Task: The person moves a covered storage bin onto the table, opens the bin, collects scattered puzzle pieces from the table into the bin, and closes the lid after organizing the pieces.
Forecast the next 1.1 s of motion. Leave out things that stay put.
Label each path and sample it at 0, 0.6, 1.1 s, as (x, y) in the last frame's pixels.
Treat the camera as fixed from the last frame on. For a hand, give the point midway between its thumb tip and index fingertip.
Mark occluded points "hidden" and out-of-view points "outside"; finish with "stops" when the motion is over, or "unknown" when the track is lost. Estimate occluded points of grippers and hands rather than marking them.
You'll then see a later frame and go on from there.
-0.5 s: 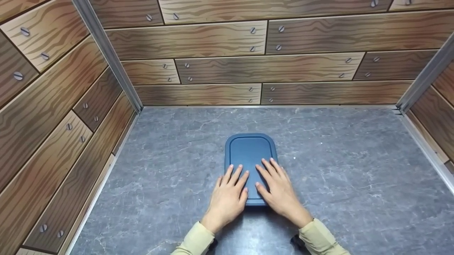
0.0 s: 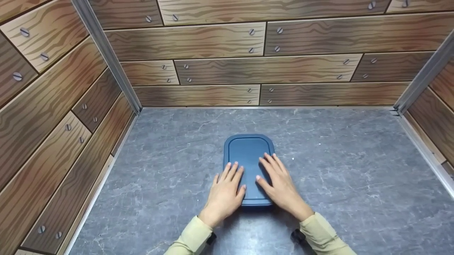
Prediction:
left hand: (250, 177) (249, 153) unknown
right hand: (264, 169) (261, 154) (259, 146)

